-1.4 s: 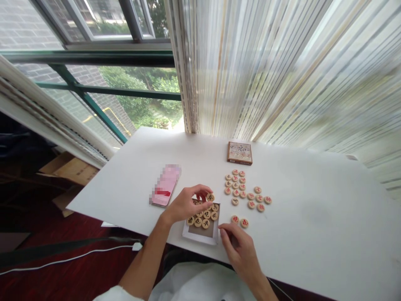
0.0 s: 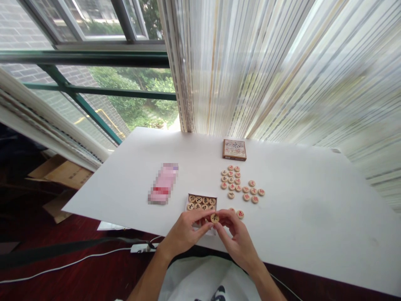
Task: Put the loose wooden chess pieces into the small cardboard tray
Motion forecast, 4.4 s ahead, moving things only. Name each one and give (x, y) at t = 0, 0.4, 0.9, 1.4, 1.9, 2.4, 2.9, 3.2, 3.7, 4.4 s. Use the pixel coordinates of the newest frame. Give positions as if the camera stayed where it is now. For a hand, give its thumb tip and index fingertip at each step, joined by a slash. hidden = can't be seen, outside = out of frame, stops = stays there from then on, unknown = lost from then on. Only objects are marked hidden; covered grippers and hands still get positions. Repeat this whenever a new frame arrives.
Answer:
left hand: (212, 225)/(216, 211) (208, 226)/(213, 214) (210, 227)/(214, 218) (210, 223)/(213, 215) (210, 221)/(213, 213) (210, 223)/(212, 214) (210, 222)/(212, 216) (209, 222)/(210, 215) (191, 206)/(193, 194) (192, 206)/(195, 197)
right hand: (217, 223)/(215, 215) (214, 226)/(213, 218) (217, 224)/(212, 220) (222, 221)/(218, 218) (222, 221)/(218, 219) (223, 220)/(218, 218) (222, 219)/(218, 217) (222, 219)/(217, 218) (212, 223)/(209, 221) (214, 220)/(210, 222)

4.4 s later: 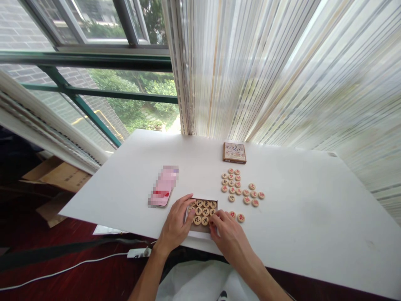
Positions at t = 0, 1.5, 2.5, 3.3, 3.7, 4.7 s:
small white cardboard tray: (202, 217) (202, 217) (201, 218) (203, 220) (203, 220) (204, 197)
round wooden chess piece with black character: (212, 222) (213, 221) (212, 221) (214, 222) (213, 222) (214, 199)
left hand: (193, 210)/(196, 201) (204, 230)/(206, 199) (195, 224)/(198, 198) (211, 202)/(214, 193) (200, 241)/(202, 201) (204, 213)/(199, 185)
right hand: (215, 224)/(211, 226) (215, 225)/(212, 225) (209, 225)/(209, 222) (261, 221)/(259, 218) (266, 218)/(265, 215) (270, 216)/(268, 215)

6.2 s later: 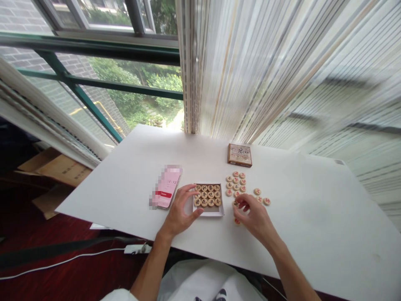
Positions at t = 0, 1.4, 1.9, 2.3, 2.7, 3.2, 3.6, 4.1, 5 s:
round wooden chess piece with black character: (236, 203) (210, 213) (218, 207) (212, 209) (208, 208) (199, 207) (196, 210) (197, 207) hidden
left hand: (202, 207)/(200, 194) (210, 215)/(207, 213) (199, 212)/(201, 207) (207, 215)/(209, 207) (197, 214)/(200, 204) (193, 214)/(196, 204) (193, 214)/(196, 204) (192, 213)/(198, 207) (210, 193)/(213, 185)
right hand: (235, 206)/(236, 203) (214, 219)/(210, 214) (217, 212)/(217, 202) (214, 215)/(210, 203) (210, 209)/(207, 204) (200, 206)/(197, 207) (199, 208)/(199, 212) (216, 210)/(214, 210) (263, 221)/(261, 220)

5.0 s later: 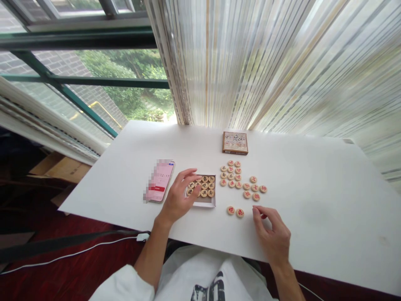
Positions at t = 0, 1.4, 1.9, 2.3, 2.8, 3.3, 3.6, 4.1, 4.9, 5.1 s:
round wooden chess piece with black character: (224, 168) (220, 163) (216, 176) (214, 206) (219, 201) (222, 200) (225, 200) (225, 201) (223, 199) (219, 200)
left hand: (198, 186)/(201, 178) (223, 167)/(223, 162) (218, 182)/(219, 171) (216, 214)/(216, 200) (191, 199)/(193, 193) (190, 197)/(191, 188) (188, 197)/(191, 187) (189, 199)/(191, 187) (188, 198)/(187, 185) (193, 202)/(191, 190)
right hand: (256, 211)/(255, 210) (260, 209)/(258, 208) (260, 210)/(259, 208) (222, 209)/(219, 202) (222, 201)/(218, 195) (216, 204)/(220, 196) (218, 203)/(223, 198) (221, 204)/(223, 196) (223, 204)/(222, 194) (220, 206)/(218, 196)

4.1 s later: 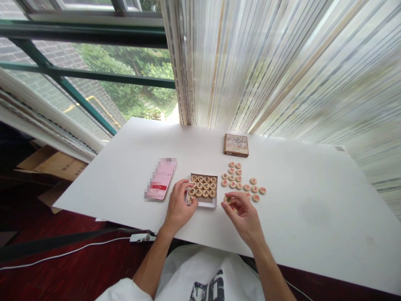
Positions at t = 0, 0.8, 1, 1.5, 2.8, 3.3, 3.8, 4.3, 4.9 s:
round wooden chess piece with black character: (228, 201) (227, 199) (223, 199) (207, 205) (203, 202) (199, 205) stops
left hand: (192, 198)/(194, 186) (191, 197)/(190, 184) (197, 201)/(195, 189) (205, 206)/(206, 201) (188, 204)/(193, 196) (190, 208)/(194, 198) (194, 210)/(200, 205) (201, 201)/(203, 192) (199, 202)/(201, 196)
right hand: (225, 203)/(226, 196) (227, 203)/(226, 194) (224, 205)/(222, 195) (209, 211)/(205, 202) (205, 202)/(203, 203) (202, 206)/(201, 208) (212, 205)/(209, 205) (250, 203)/(250, 199) (263, 205)/(264, 203)

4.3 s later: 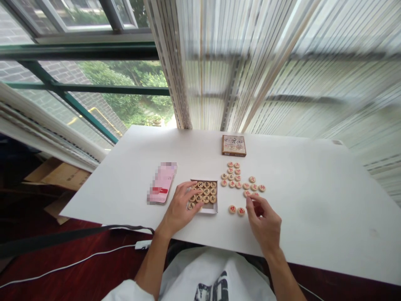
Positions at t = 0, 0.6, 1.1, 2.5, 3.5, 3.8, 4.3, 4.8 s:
round wooden chess piece with black character: (224, 176) (224, 176) (224, 176) (221, 171) (214, 210) (211, 208) stops
left hand: (200, 201)/(202, 193) (198, 203)/(200, 196) (201, 194)/(203, 189) (223, 176)/(223, 171) (215, 216)/(217, 203) (210, 212)/(214, 204) (209, 207)/(212, 201) (211, 211)/(213, 201)
right hand: (248, 200)/(248, 197) (261, 201)/(262, 201) (262, 201)/(263, 200) (263, 203)/(263, 201) (217, 208)/(216, 207) (214, 208)/(213, 207) stops

